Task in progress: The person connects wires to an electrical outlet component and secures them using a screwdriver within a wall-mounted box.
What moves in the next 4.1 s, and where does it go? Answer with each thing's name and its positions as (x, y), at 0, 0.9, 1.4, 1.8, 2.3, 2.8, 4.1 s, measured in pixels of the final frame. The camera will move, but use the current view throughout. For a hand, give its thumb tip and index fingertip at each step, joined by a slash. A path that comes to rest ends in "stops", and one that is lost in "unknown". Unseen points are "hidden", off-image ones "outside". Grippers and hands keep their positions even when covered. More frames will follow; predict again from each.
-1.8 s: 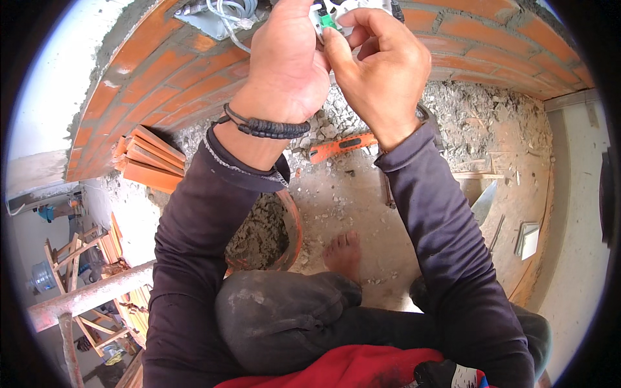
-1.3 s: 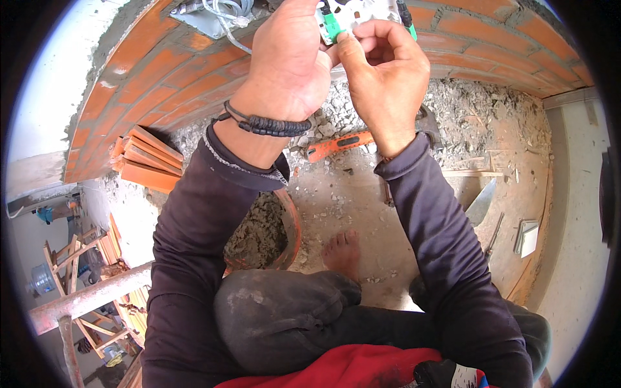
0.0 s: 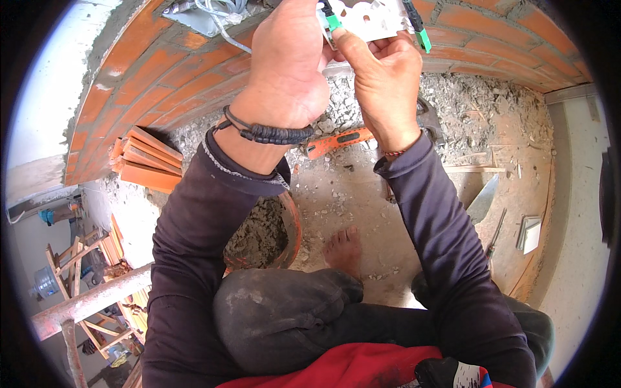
white outlet plate with green connectors: (369, 15) outside outside outside outside outside (380, 1)
left hand: outside (350, 11)/outside (345, 15)/outside (340, 13)/outside (351, 16)/outside (349, 15)/outside (336, 16)/outside
right hand: (336, 34)/(340, 25) (361, 18)/(360, 1) (359, 25)/(360, 6) (357, 26)/(359, 6) (364, 17)/outside (360, 21)/(360, 3) (363, 22)/(359, 10)

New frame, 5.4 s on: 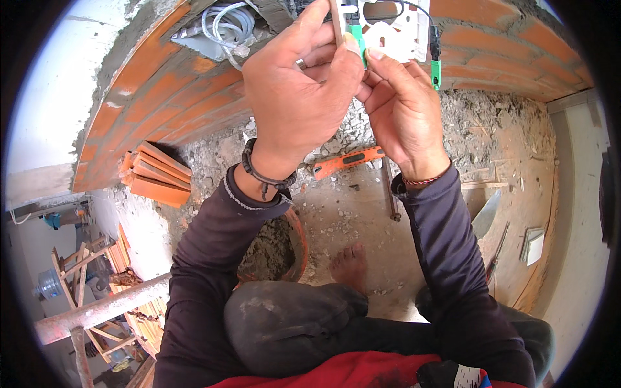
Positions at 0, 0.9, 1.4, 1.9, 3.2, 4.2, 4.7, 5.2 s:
white outlet plate with green connectors: (383, 22) (367, 25) (365, 27) (352, 39) (369, 50) (374, 32) (378, 32) (372, 24)
screwdriver with red and black handle: (495, 257) (495, 257) (495, 257) (495, 257) (511, 249) (418, 142) (424, 144) (413, 140)
left hand: (349, 44)/outside (341, 56)/outside (325, 64)/outside (300, 53)/outside (273, 12)/outside outside outside outside
right hand: (376, 51)/(359, 42) (359, 57)/(354, 40) (355, 62)/(353, 43) (342, 71)/(341, 47) (510, 244)/(507, 247) (417, 149)/(408, 168) (424, 143)/(410, 166) (407, 139)/(398, 158)

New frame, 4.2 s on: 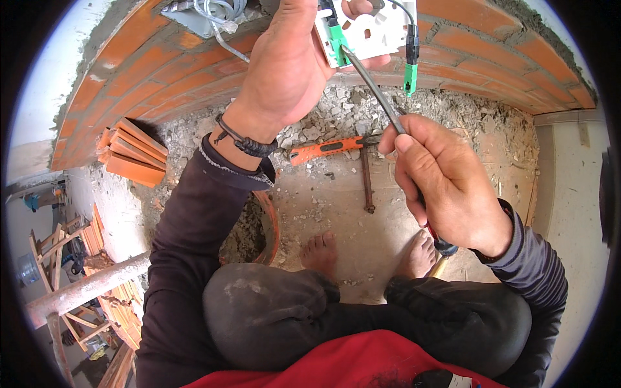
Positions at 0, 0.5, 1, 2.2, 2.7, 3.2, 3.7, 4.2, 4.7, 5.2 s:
white outlet plate with green connectors: (369, 21) (372, 21) (367, 14) outside outside outside outside outside outside outside
screwdriver with red and black handle: (400, 134) (408, 138) (402, 133) (393, 53) (317, 42) (338, 46) outside outside hidden hidden
left hand: outside outside outside outside outside (369, 60)/outside (362, 72)/outside (349, 47)/outside (352, 64)/outside (334, 34)/outside
right hand: (398, 141)/(387, 160) (406, 136)/(390, 157) (389, 130)/(378, 148) (381, 104)/(369, 122) (370, 131)/(349, 152) (382, 127)/(353, 159) (384, 124)/(361, 157) (374, 128)/(355, 160) (370, 127)/(352, 160) (376, 130)/(367, 162)

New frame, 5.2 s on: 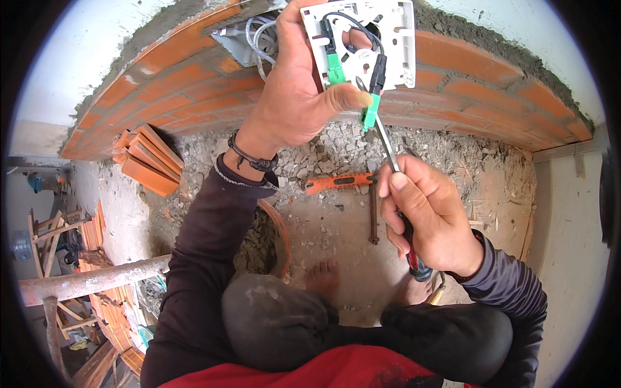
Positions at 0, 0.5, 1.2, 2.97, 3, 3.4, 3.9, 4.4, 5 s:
white outlet plate with green connectors: (361, 46) (367, 52) (369, 55) (368, 71) (369, 71) (375, 74) (374, 84) (374, 84) (370, 65)
screwdriver with red and black handle: (396, 173) (413, 218) (413, 255) stops
left hand: (371, 95)/outside (338, 75)/outside (342, 84)/(309, 8) (349, 86)/(327, 14) (348, 87)/(328, 12) (349, 85)/(335, 16) (340, 87)/(330, 17) (357, 88)/(343, 16) (340, 74)/(332, 9)
right hand: (392, 173)/(383, 198) (415, 219)/(413, 226) (424, 231)/(428, 229) (385, 27)/(398, 21) (386, 27)/(399, 21) (385, 31)/(390, 23) (374, 71)/(351, 49) (381, 71)/(354, 46) (387, 45)/(387, 20)

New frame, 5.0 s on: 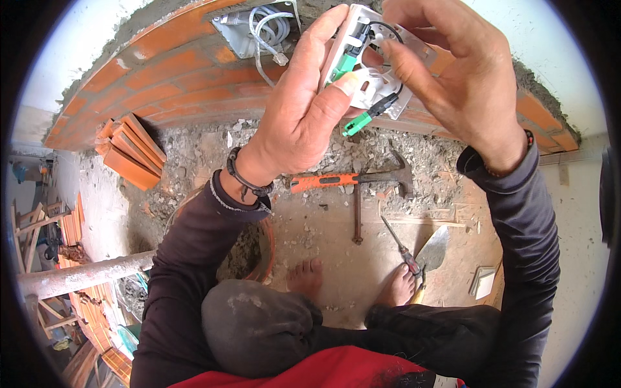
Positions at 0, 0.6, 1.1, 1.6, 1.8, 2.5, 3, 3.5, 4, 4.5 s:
white outlet plate with green connectors: (375, 64) (373, 70) (372, 76) (369, 76) (367, 77) (369, 79) (369, 79) (367, 100) (372, 109) (377, 105)
left hand: (345, 70)/(342, 7) (346, 77)/(347, 18) (358, 79)/(351, 21) (349, 78)/(346, 30) (350, 78)/(335, 28) (347, 91)/(334, 25) (341, 85)/(342, 30) (330, 64)/(359, 28) (363, 57)/(369, 61) (353, 59)/(359, 36)
right hand: (395, 47)/(398, 22) (398, 43)/(414, 47) (390, 50)/(414, 50) (390, 44)/(414, 52) (390, 44)/(411, 52) (382, 50)/(409, 56) (399, 53)/(404, 46) (374, 74)/(359, 55) (393, 77)/(381, 55) (408, 69)/(383, 46)

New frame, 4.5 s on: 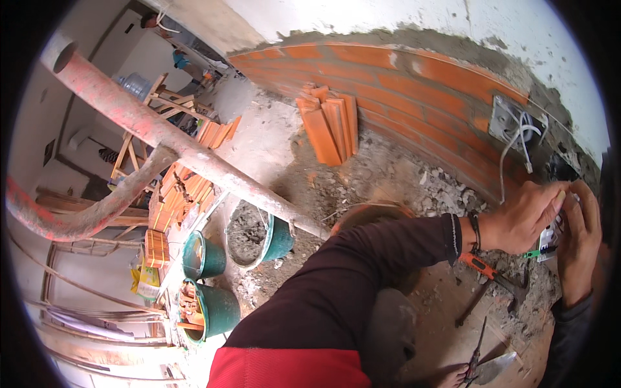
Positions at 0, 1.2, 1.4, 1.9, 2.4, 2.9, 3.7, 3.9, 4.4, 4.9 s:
white outlet plate with green connectors: (551, 231) (552, 226) (551, 226) (555, 207) (557, 212) (556, 215) (556, 222) (555, 219) (557, 216) (559, 221)
left hand: (560, 198)/(565, 181) (563, 196)/(562, 190) (560, 196)/(564, 182) (550, 178)/(558, 166) (555, 195)/(562, 172) (551, 193)/(564, 177) (554, 205)/(562, 186) (552, 194)/(560, 178) (556, 198)/(563, 177) (556, 209)/(565, 181)
right hand: (573, 213)/(570, 190) (569, 208)/(569, 194) (569, 209)/(570, 193) (573, 202)/(580, 186) (572, 202)/(580, 208) (578, 205)/(583, 210) (575, 211)/(582, 215) (575, 208)/(582, 216) (576, 209)/(582, 214) (576, 205)/(583, 219)

